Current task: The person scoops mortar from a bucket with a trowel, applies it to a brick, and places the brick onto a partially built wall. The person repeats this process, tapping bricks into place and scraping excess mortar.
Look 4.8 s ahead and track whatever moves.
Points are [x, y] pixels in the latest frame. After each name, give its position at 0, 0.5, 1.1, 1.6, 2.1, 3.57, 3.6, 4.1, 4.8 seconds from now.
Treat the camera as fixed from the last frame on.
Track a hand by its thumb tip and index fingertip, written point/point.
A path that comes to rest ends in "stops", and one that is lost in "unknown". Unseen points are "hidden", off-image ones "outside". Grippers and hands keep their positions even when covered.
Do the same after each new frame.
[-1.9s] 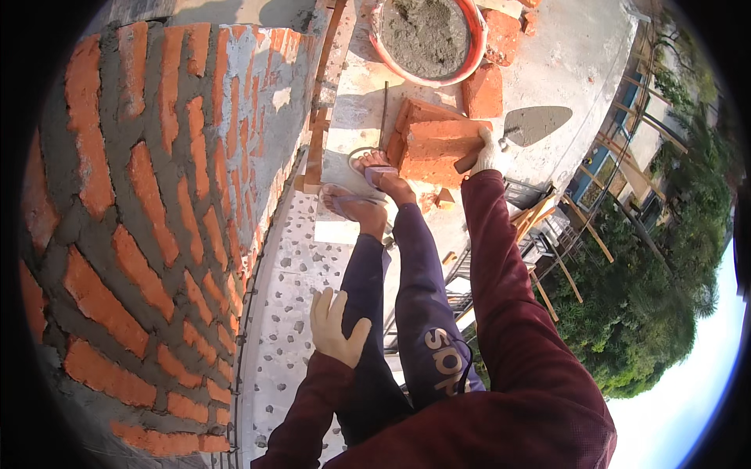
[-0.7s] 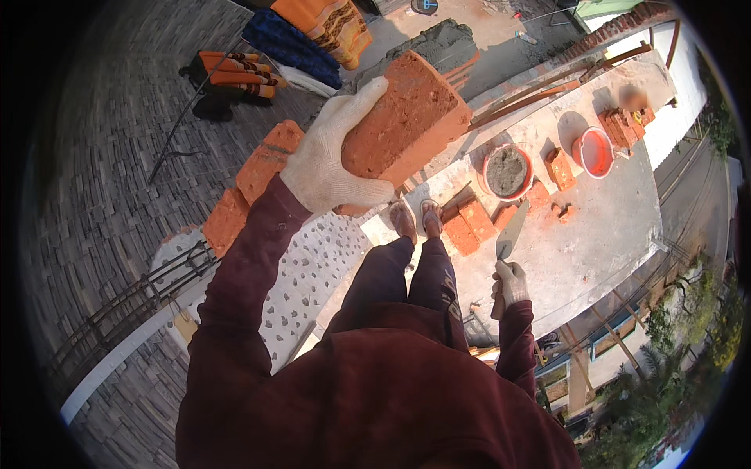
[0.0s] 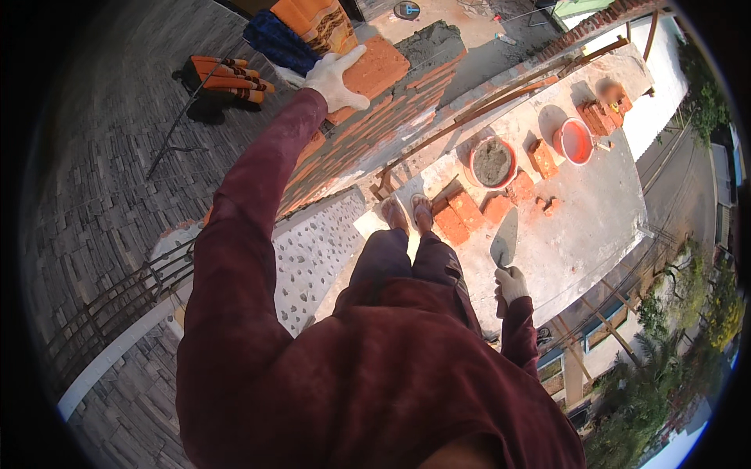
metal trowel with wooden handle: [503, 250] [495, 257] [446, 92] [383, 57] [402, 40] [504, 179] [502, 178] [482, 177] [486, 182]
whole red brick: [368, 75] [376, 74] [366, 79] [365, 84] [370, 79] [342, 74] [345, 74] [360, 77] [373, 79]
left hand: [363, 102]/[362, 46] [367, 103]/[369, 49] [348, 102]/[333, 60] [350, 98]/[332, 62] [354, 99]/[336, 63] [342, 93]/[335, 46] [345, 92]/[339, 44] [349, 100]/[349, 46] [385, 68]/[377, 16]
right hand: [497, 271]/[498, 274] [489, 281]/[492, 284] [455, 172]/[469, 136] [402, 108]/[407, 77] [411, 100]/[423, 73] [495, 193]/[495, 194] [496, 195]/[496, 196] [480, 185]/[481, 185] [482, 197]/[481, 193]

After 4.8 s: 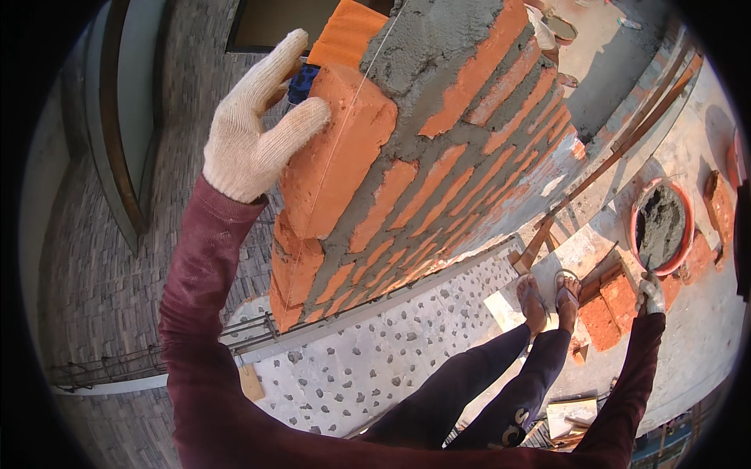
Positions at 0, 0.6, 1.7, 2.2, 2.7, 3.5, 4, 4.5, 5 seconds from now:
metal trowel with wooden handle: [652, 254] [653, 256] [687, 302] [389, 9] [537, 301] [432, 130] [414, 174] [347, 275] [621, 428]
whole red brick: [336, 150] [336, 156] [139, 236] [266, 394] [337, 406] [351, 396] [332, 393] [250, 362] [336, 134]
left hand: [336, 124]/[293, 38] [394, 128]/outside [123, 281]/[133, 180] [265, 416]/[258, 339] [340, 412]/[321, 370] [355, 401]/[336, 358] [337, 402]/[317, 350] [259, 382]/[223, 302] [346, 168]/[314, 58]
right hand: [645, 280]/[644, 270] [644, 280]/[644, 274] [664, 413]/[675, 387] [525, 4]/outside [557, 441]/[592, 430] [443, 174]/[521, 217] [426, 219]/[482, 230] [369, 306]/[394, 335] [588, 466]/[588, 468]

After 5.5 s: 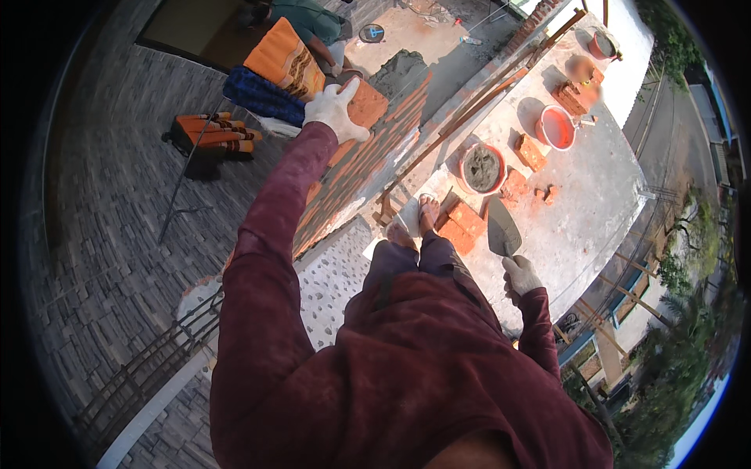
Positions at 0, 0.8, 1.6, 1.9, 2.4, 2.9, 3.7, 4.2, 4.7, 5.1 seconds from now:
metal trowel with wooden handle: [505, 237] [364, 80] [359, 95] [354, 99] [345, 115] [372, 107] [334, 216] [400, 201] [351, 67] [308, 123]
whole red brick: [358, 110] [349, 120] [349, 122] [348, 125] [349, 124] [338, 131] [348, 124] stops
left hand: [362, 136]/[354, 80] [331, 145]/[309, 120] [331, 143]/[308, 123] [332, 144]/[307, 124] [331, 147]/[308, 127] [326, 147]/[306, 125] [321, 150]/[315, 127] [330, 152]/[320, 128] [399, 148]/[373, 120] [400, 144]/[376, 118]
right hand: [505, 261]/[506, 270] [398, 134]/[400, 106] [393, 130]/[389, 111] [388, 135]/[385, 116] [374, 160]/[374, 130] [391, 165]/[391, 149] [335, 226]/[328, 223] [404, 248]/[407, 250] [371, 53]/[373, 49] [338, 104]/[337, 101]

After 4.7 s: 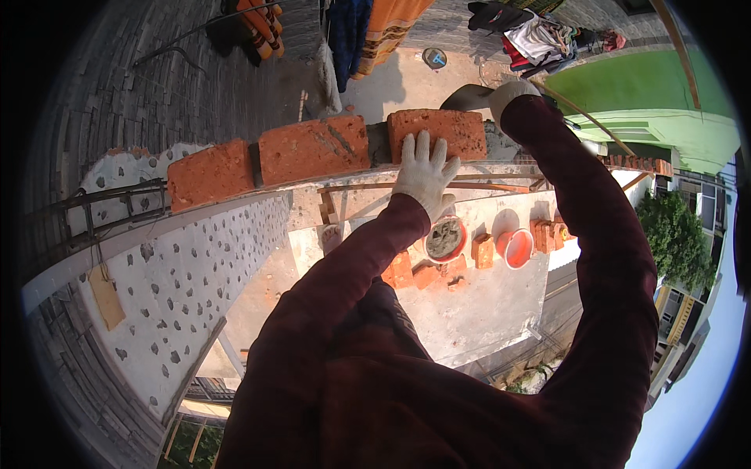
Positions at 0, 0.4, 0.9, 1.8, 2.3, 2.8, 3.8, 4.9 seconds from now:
metal trowel with wooden handle: [472, 97] [401, 101] [544, 116] [405, 342] [437, 329] [417, 327] [395, 327] [439, 321]
left hand: [452, 196]/[455, 156] [454, 193]/[455, 156] [364, 222]/[365, 184] [309, 183]/[310, 138] [316, 183]/[318, 139] [299, 180]/[303, 136] [290, 165]/[276, 119] [279, 179]/[272, 129]
right hand: [501, 109]/[500, 105] [447, 118]/[444, 112] [541, 175]/[546, 169] [388, 356]/[387, 358] [407, 342]/[411, 343] [392, 333]/[397, 337] [378, 313]/[375, 316] [422, 309]/[419, 313]

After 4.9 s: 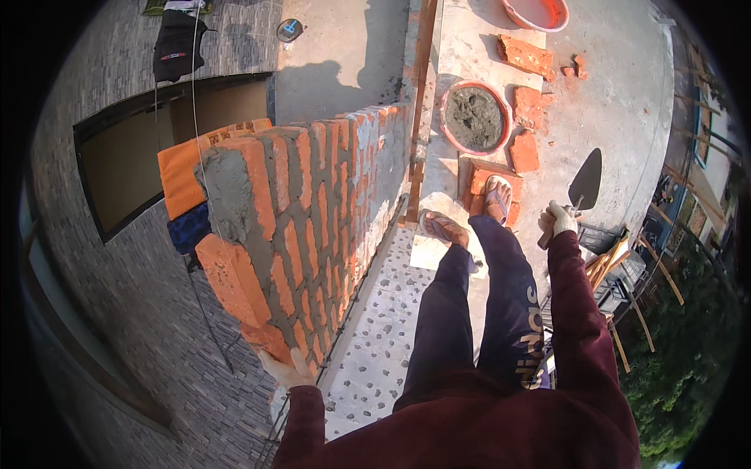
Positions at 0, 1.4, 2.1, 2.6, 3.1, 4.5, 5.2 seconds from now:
metal trowel with wooden handle: [582, 190] [499, 127] [484, 138] [313, 260] [224, 284] [502, 131] [570, 58]
left hand: [294, 351]/[260, 350] [461, 307]/[449, 290] [458, 301]/[447, 283] [448, 297]/[438, 281] [442, 312]/[433, 300] [441, 251]/[434, 240] [428, 168]/[423, 157]
right hand: [551, 201]/[554, 207] [500, 152]/[507, 156] [495, 177]/[493, 168] [373, 357]/[365, 324] [284, 335]/[273, 325] [529, 162]/[528, 153] [552, 85]/[559, 83]

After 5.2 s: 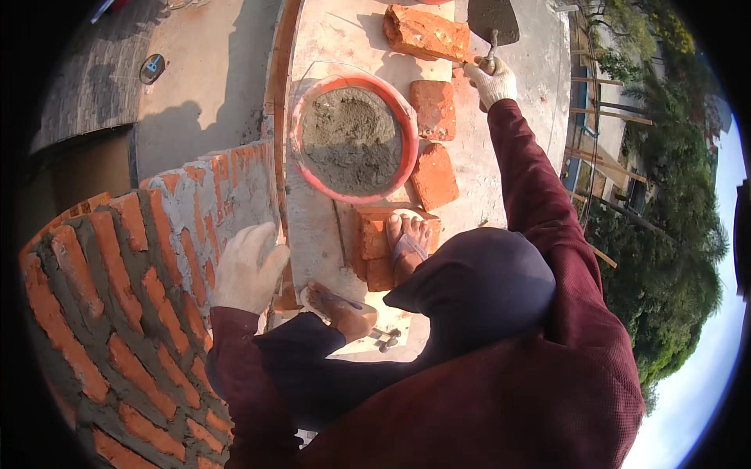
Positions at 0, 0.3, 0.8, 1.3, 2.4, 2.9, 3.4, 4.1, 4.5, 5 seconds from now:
metal trowel with wooden handle: [493, 26] [472, 117] [457, 156] [534, 188] [615, 301] [612, 311] [611, 307] [535, 194] [525, 195] [601, 249]
broken red brick piece: [433, 176] [433, 176] [436, 173] [524, 194] [516, 172] [506, 175] [512, 180] [501, 184] [504, 195] [543, 209]
left hand: [280, 248]/[270, 225] [255, 213]/[257, 207] [350, 194]/[358, 194] [478, 175]/[476, 171] [474, 135]/[478, 148] [464, 140]/[474, 153] [474, 141]/[478, 151] [465, 148]/[469, 154] [472, 154]/[475, 161] [502, 177]/[514, 149]
right hand: [465, 66]/[473, 64] [447, 145]/[453, 141] [433, 180]/[439, 175] [494, 200]/[492, 200] [569, 244]/[575, 240] [572, 256]/[569, 252] [570, 255]/[569, 257] [499, 243]/[502, 240] [488, 236]/[498, 217] [545, 258]/[550, 259]

